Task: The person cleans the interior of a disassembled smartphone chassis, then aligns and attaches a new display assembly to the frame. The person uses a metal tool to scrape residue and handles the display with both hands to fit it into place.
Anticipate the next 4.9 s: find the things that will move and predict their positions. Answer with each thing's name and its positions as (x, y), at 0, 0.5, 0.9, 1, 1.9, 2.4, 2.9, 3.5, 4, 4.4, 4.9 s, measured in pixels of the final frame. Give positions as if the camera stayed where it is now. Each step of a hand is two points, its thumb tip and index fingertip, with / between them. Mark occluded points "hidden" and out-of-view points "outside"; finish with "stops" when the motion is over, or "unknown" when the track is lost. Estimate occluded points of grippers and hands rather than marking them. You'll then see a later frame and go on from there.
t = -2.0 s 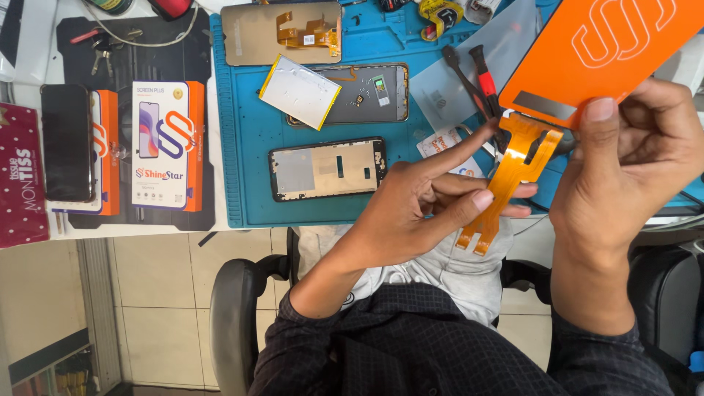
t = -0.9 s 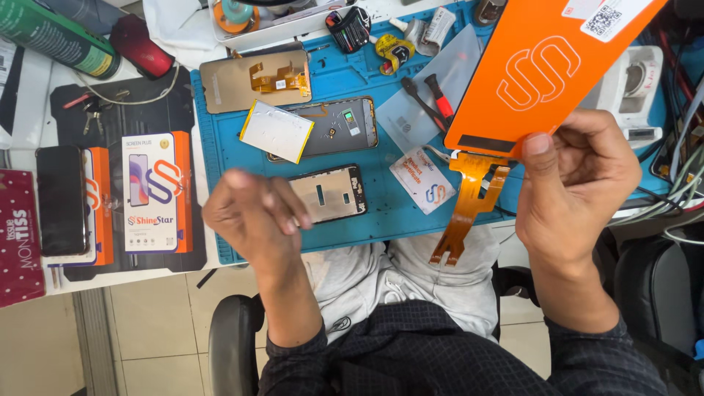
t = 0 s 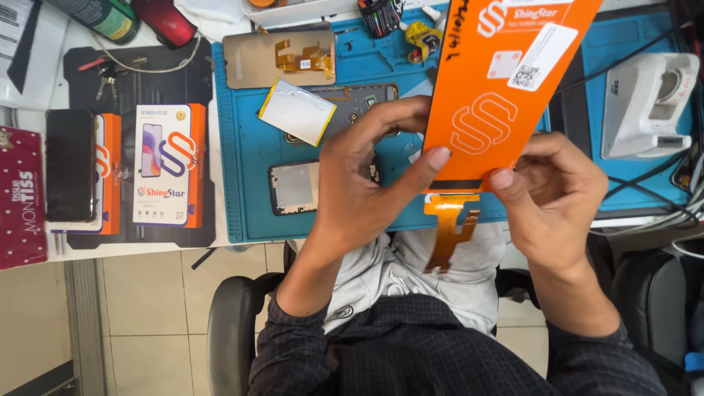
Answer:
orange-backed display assembly with flex cable: (506, 77) (515, 126) (468, 150) (475, 148) (563, 178) (605, 192) (562, 187) (554, 234) (543, 247) (556, 248) (583, 242)
black phone chassis with metal plate: (308, 186) (308, 186) (308, 186) (308, 186) (337, 183) (352, 157) (314, 158) (306, 160) (302, 158) (304, 156) (355, 147)
left hand: (445, 155)/(432, 117) (433, 188)/(436, 164) (388, 197)/(394, 159) (355, 193)/(354, 145) (315, 218)/(277, 125) (271, 131)/(335, 71) (246, 163)/(293, 98) (242, 181)/(281, 104) (243, 187)/(275, 101) (229, 170)/(281, 96) (282, 110)/(348, 89)
right hand: (500, 171)/(507, 158) (549, 198)/(497, 124) (477, 248)/(447, 125) (476, 245)/(448, 126) unknown

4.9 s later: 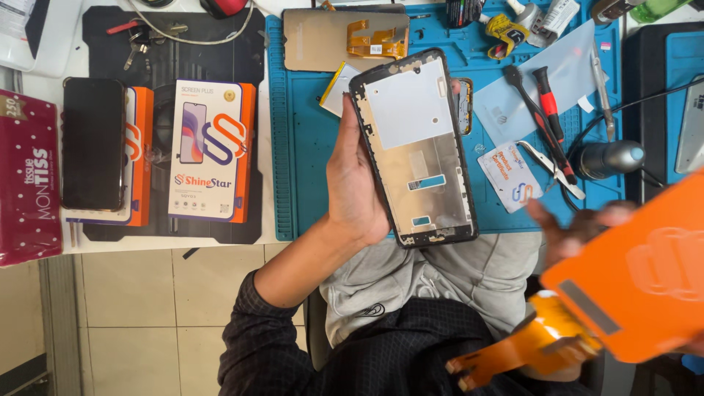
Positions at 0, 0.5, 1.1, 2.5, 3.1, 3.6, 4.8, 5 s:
orange-backed display assembly with flex cable: (649, 270) (621, 258) (608, 243) (604, 239) (602, 231) (638, 240) (623, 289) (612, 306)
black phone chassis with metal plate: (414, 148) (414, 160) (411, 159) (410, 160) (410, 159) (403, 153) (394, 146) (395, 146)
left hand: (343, 101)/(417, 84) (337, 104)/(404, 74) (334, 113)/(423, 97) (345, 120)/(402, 103) (345, 119)/(415, 102) (342, 126)/(424, 106) (346, 158)/(394, 110) (350, 164)/(396, 112)
right hand: (672, 330)/(624, 222) (664, 352)/(589, 230) (640, 341)/(582, 222) (637, 335)/(573, 230) (638, 322)/(579, 216) (653, 318)/(647, 205) (584, 329)/(652, 233) (558, 352)/(659, 265)

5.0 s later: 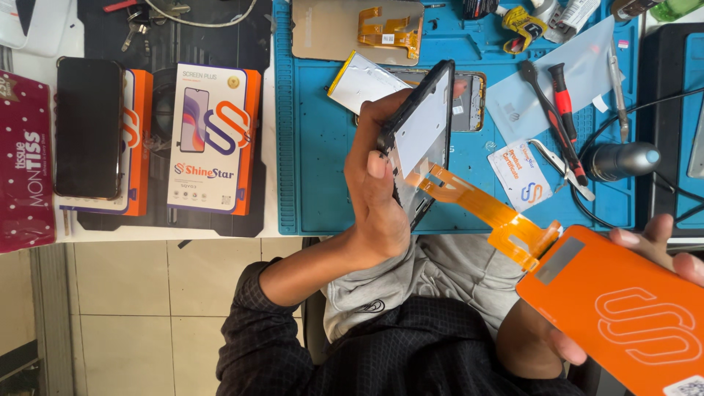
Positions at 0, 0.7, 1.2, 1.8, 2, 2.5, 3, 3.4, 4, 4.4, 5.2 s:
orange-backed display assembly with flex cable: (632, 319) (621, 310) (615, 283) (586, 260) (591, 232) (588, 195) (597, 185) (548, 179) (516, 201) (504, 195) (489, 147)
black phone chassis with metal plate: (420, 145) (428, 147) (437, 147) (455, 143) (451, 140) (450, 149) (447, 152) (454, 159) (462, 164) (456, 170) (450, 160)
left hand: (372, 163)/(418, 108) (383, 166)/(428, 111) (401, 178)/(421, 101) (424, 204)/(431, 101) (420, 219)/(425, 98) (495, 251)/(445, 98) (466, 201)/(433, 89) (466, 210)/(448, 96) (456, 210)/(455, 95) (465, 223)/(452, 93) (504, 231)/(447, 79)
right hand: (572, 363)/(684, 280) (538, 329)/(609, 232) (514, 293)/(596, 213) (489, 283)/(589, 212) (493, 269)/(598, 207) (511, 262)/(602, 190) (540, 263)/(637, 177) (525, 266)/(620, 163) (514, 275)/(606, 157) (516, 271)/(593, 147) (509, 223)/(545, 117)

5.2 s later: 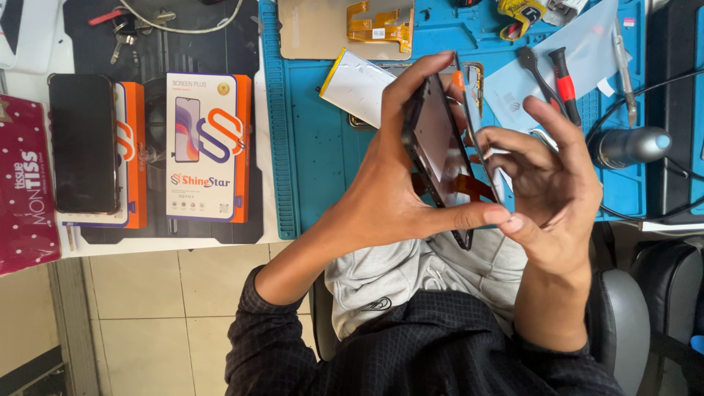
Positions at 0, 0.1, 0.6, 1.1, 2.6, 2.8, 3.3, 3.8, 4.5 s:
orange-backed display assembly with flex cable: (479, 137) (476, 132) (471, 133) (448, 121) (428, 132) (426, 135) (426, 133) (415, 132) (418, 139)
black phone chassis with metal plate: (437, 154) (436, 152) (428, 161) (419, 176) (402, 183) (398, 187) (395, 186) (387, 186) (384, 189)
left hand: (498, 224)/(428, 70) (496, 213)/(424, 73) (485, 190)/(412, 52) (440, 149)/(393, 42) (436, 189)/(325, 38) (439, 192)/(322, 43) (440, 193)/(322, 45) (433, 193)/(306, 40) (447, 211)/(325, 51)
right hand: (502, 217)/(539, 101) (504, 215)/(539, 96) (566, 166)/(574, 81) (513, 157)/(542, 122) (539, 222)/(572, 187) (515, 204)/(576, 168) (499, 189)/(555, 165) (471, 197)/(491, 173) (474, 213)/(490, 188)

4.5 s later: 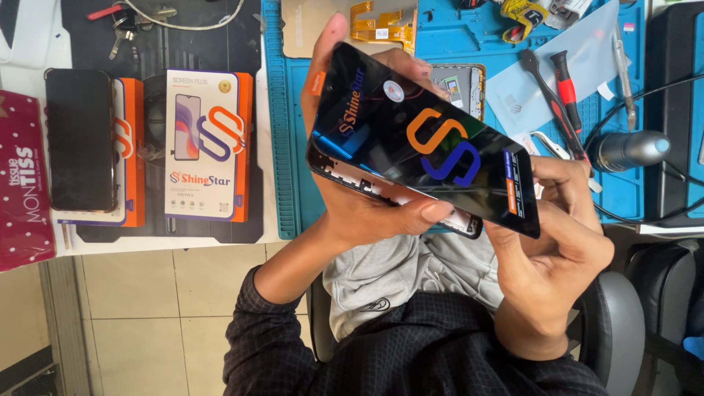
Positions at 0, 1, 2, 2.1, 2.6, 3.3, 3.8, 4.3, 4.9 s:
orange-backed display assembly with flex cable: (424, 137) (419, 141) (425, 123) (421, 126) (427, 163) (468, 200) (471, 227) (486, 215) (478, 206)
black phone chassis with metal plate: (391, 187) (376, 184) (366, 141) (362, 142) (390, 191) (432, 212) (439, 227) (467, 217) (442, 213)
left hand: (453, 210)/(333, 47) (456, 214)/(351, 33) (456, 217)/(349, 62) (455, 214)/(352, 61) (408, 197)/(411, 61) (448, 145)/(496, 127) (459, 141)/(506, 147) (398, 143)/(466, 80) (470, 288)/(461, 144)
right hand: (477, 212)/(494, 188) (514, 255)/(591, 155) (455, 218)/(519, 101) (453, 221)/(516, 102) (522, 191)/(523, 126) (494, 247)/(423, 231) (494, 262)/(422, 231) (502, 238)/(470, 162) (480, 242)/(500, 137)

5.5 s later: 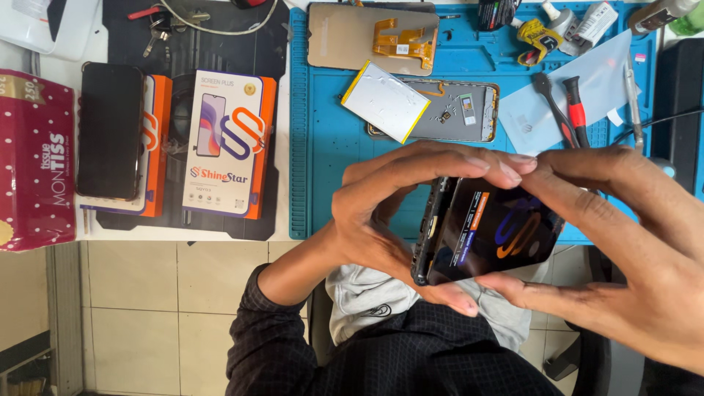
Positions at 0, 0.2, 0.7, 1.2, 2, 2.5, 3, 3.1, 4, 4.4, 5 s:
orange-backed display assembly with flex cable: (495, 229) (499, 228) (501, 223) (499, 224) (484, 223) (497, 186) (485, 192) (481, 179) (486, 211) (483, 216) (481, 217)
black phone chassis with metal plate: (456, 229) (460, 228) (463, 223) (462, 225) (463, 227) (483, 193) (474, 189) (462, 191) (469, 203) stops
left hand: (470, 310)/(484, 165) (465, 315)/(486, 158) (450, 319)/(485, 143) (448, 324)/(488, 146) (524, 305)/(461, 150) (515, 267)/(437, 115) (487, 240)/(435, 110) (490, 243)/(442, 113) (440, 257)/(490, 144) (430, 250)/(500, 147) (427, 248)/(499, 148)
right hand: (505, 284)/(524, 169) (506, 285)/(526, 170) (500, 289)/(504, 201) (493, 290)/(497, 208) (524, 254)/(490, 196) (511, 210)/(491, 151) (507, 235)/(491, 148) (485, 239)/(484, 161) (447, 255)/(506, 195) (443, 259)/(499, 199) (440, 262)/(496, 201)

